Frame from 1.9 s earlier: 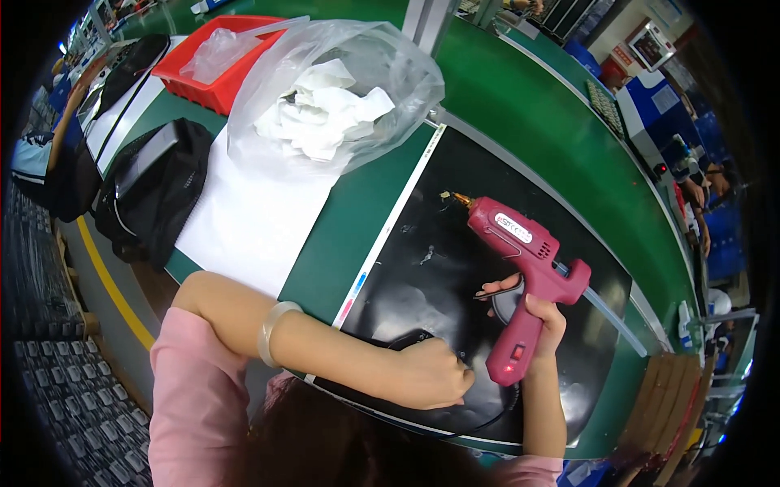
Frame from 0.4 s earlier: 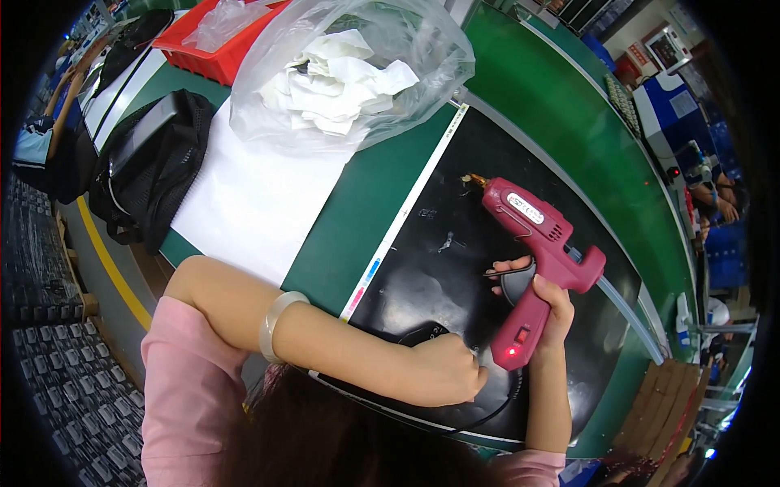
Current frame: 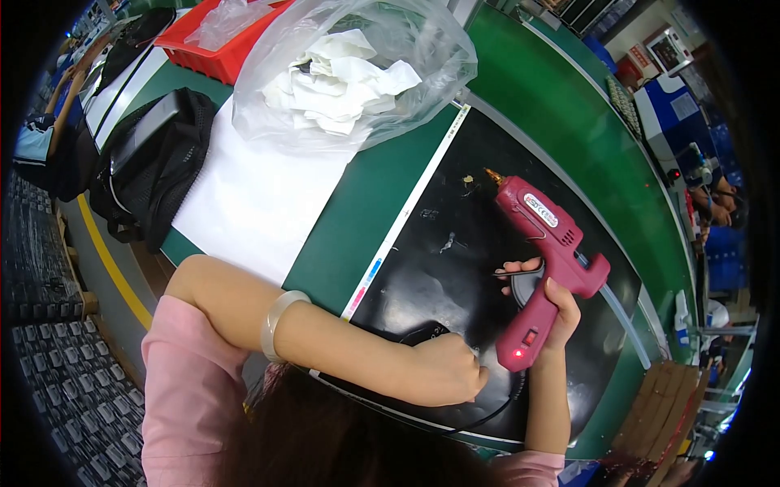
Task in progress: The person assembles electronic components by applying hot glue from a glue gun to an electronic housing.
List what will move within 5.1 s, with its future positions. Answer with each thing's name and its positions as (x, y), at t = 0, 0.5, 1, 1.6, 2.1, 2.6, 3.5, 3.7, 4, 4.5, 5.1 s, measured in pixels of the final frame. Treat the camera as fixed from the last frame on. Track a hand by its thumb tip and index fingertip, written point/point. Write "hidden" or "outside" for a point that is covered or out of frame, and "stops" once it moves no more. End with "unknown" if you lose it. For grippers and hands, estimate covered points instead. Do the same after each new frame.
pink hot glue gun: (556, 243) (556, 245) (546, 245) (549, 245) (548, 244) (548, 244) (576, 247) (594, 250) (601, 285) (628, 344) (645, 384)
left hand: (465, 399)/(458, 374) (468, 400)/(461, 375) (470, 401)/(463, 377) (471, 400)/(464, 378) (465, 400)/(463, 376) (465, 402)/(463, 377) (465, 399)/(459, 373) (463, 400)/(457, 373) (462, 397)/(452, 369) (452, 382)/(442, 354) (545, 283)/(554, 258)

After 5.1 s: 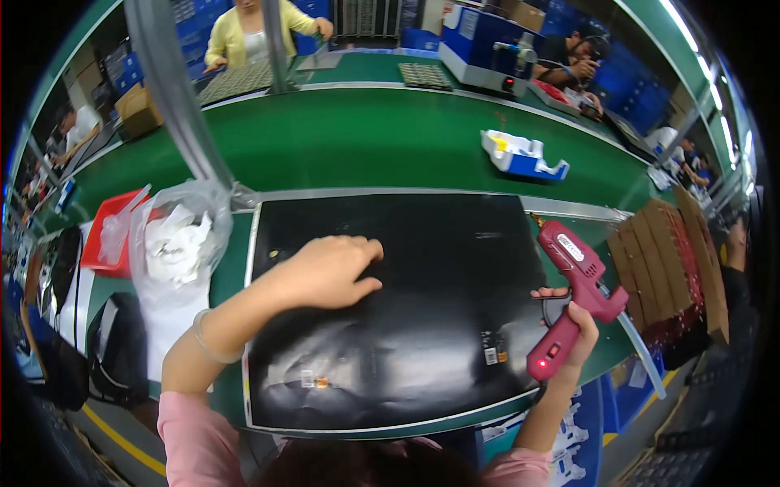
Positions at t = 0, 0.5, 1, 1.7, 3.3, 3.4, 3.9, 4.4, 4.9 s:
pink hot glue gun: (581, 276) (579, 287) (577, 287) (578, 288) (514, 403) stops
white and blue plastic housing with yellow part: (522, 157) (522, 157) (511, 158) (463, 154) (392, 305) stops
left hand: (375, 284)/(375, 260) (442, 192)/(452, 146) (452, 170)/(475, 160) (419, 169)/(433, 159) (409, 388)/(421, 374) (410, 386)/(421, 374) stops
right hand: (575, 306)/(558, 288) (571, 310)/(553, 295) (569, 312)/(550, 296) (571, 312)/(555, 299) (508, 448)/(502, 420) (509, 448)/(503, 420) (506, 446)/(502, 421) (508, 445)/(505, 419) (508, 444)/(508, 415)

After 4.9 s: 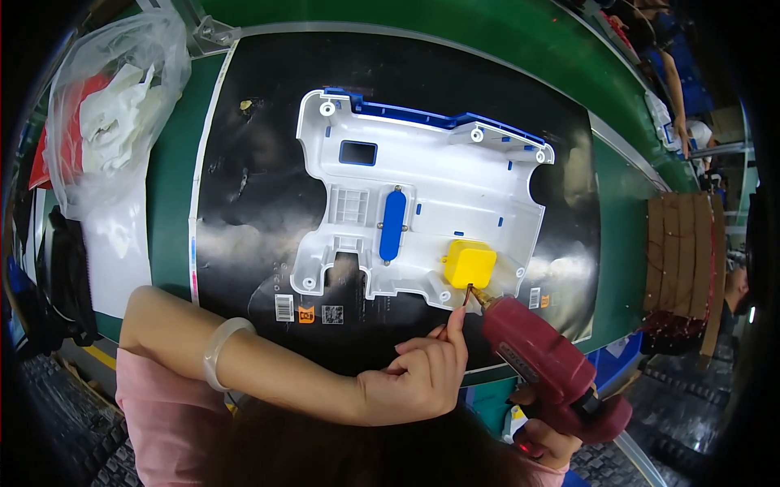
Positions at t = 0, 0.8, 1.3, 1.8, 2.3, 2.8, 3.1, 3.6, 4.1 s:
pink hot glue gun: (550, 368) (557, 372) (545, 375) (538, 377) (534, 376) (531, 377) (540, 376) (549, 368) (552, 368)
left hand: (435, 323)/(443, 314) (436, 324)/(445, 314) (439, 318)/(453, 302) (448, 282)/(449, 275) (449, 276)/(451, 271) (447, 276)/(450, 269) (439, 278)/(447, 265) (424, 293)/(437, 272) (422, 296)/(437, 273)
right hand: (533, 427)/(540, 388) (536, 427)/(543, 390) (524, 433)/(533, 394) (516, 433)/(528, 396) (513, 432)/(527, 395) (511, 433)/(524, 394) (511, 438)/(525, 396) (525, 428)/(546, 379) (531, 427)/(537, 383)

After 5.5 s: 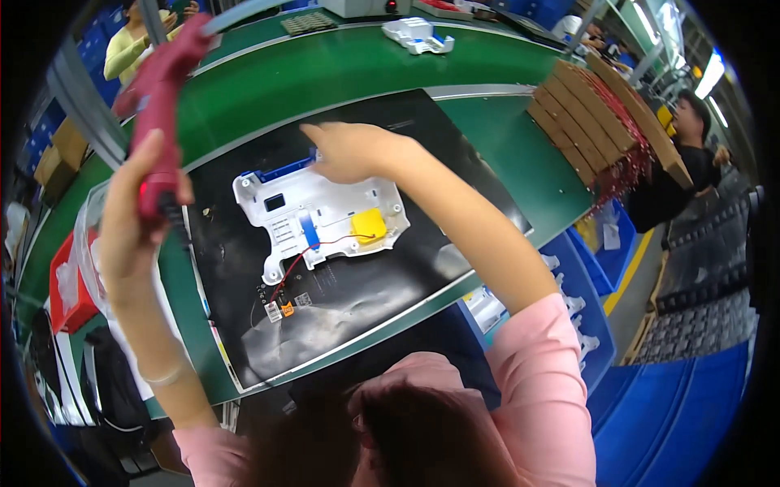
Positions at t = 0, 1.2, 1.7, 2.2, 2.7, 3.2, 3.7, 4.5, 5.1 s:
pink hot glue gun: (156, 97) hidden (227, 79) (332, 121) (342, 150) (351, 159) (351, 162) (332, 160) (350, 152)
white and blue plastic housing with yellow part: (322, 214) (506, 345) (512, 343) hidden hidden hidden hidden hidden hidden
right hand: (304, 167)/(299, 128) (514, 368)/(518, 374) (512, 358)/(521, 368) (339, 175)/(320, 159) (358, 186)/(321, 183) (371, 190)/(336, 189) (369, 197)/(338, 199) (377, 199)/(346, 200) (384, 198)/(359, 199)

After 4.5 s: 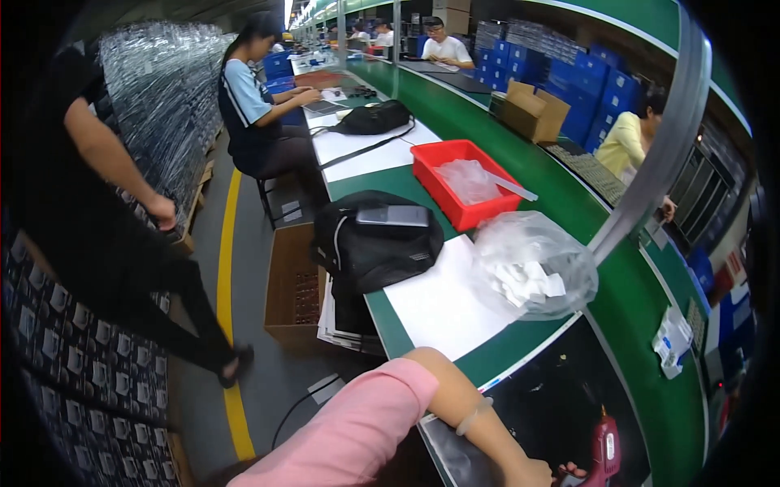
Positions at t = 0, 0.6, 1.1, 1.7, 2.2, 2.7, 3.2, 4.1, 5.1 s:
pink hot glue gun: (604, 453) (608, 458) (613, 464) (595, 470) (594, 470) (604, 469) (615, 472) (608, 473) (605, 474)
left hand: outside outside outside outside outside outside outside outside (624, 437)/(643, 438)
right hand: outside/(573, 468) outside/(570, 472) (572, 473)/(568, 453) outside/(570, 470) outside/(571, 469) outside/(579, 467) outside/(590, 467) outside/(583, 471) outside/(581, 471)

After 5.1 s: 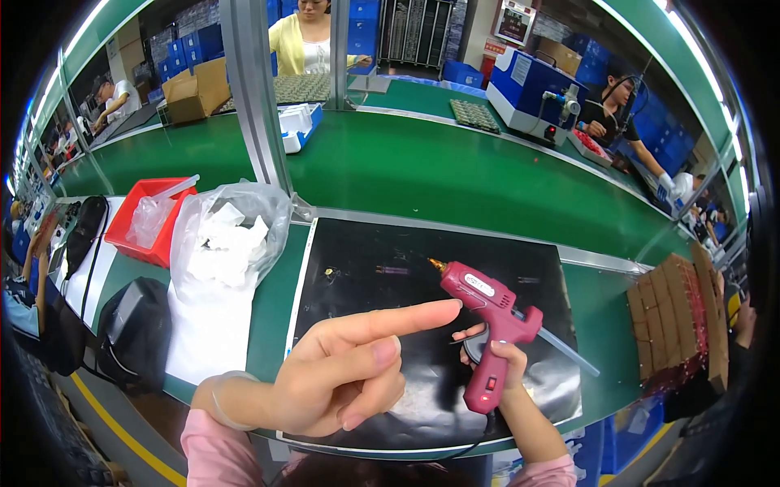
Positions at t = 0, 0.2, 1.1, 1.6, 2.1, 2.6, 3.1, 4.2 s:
left hand: (386, 343)/(441, 301) (374, 329)/(418, 337) (448, 406)/(441, 401) (433, 411)/(422, 395) (443, 408)/(423, 396) (461, 410)/(437, 397) (473, 403)/(443, 395) (471, 407)/(445, 395)
right hand: (496, 344)/(468, 329) (496, 341)/(469, 328) (485, 340)/(460, 322) (481, 336)/(460, 315) (475, 346)/(456, 318) (482, 352)/(459, 335) (481, 352)/(465, 333) (479, 356)/(468, 332)

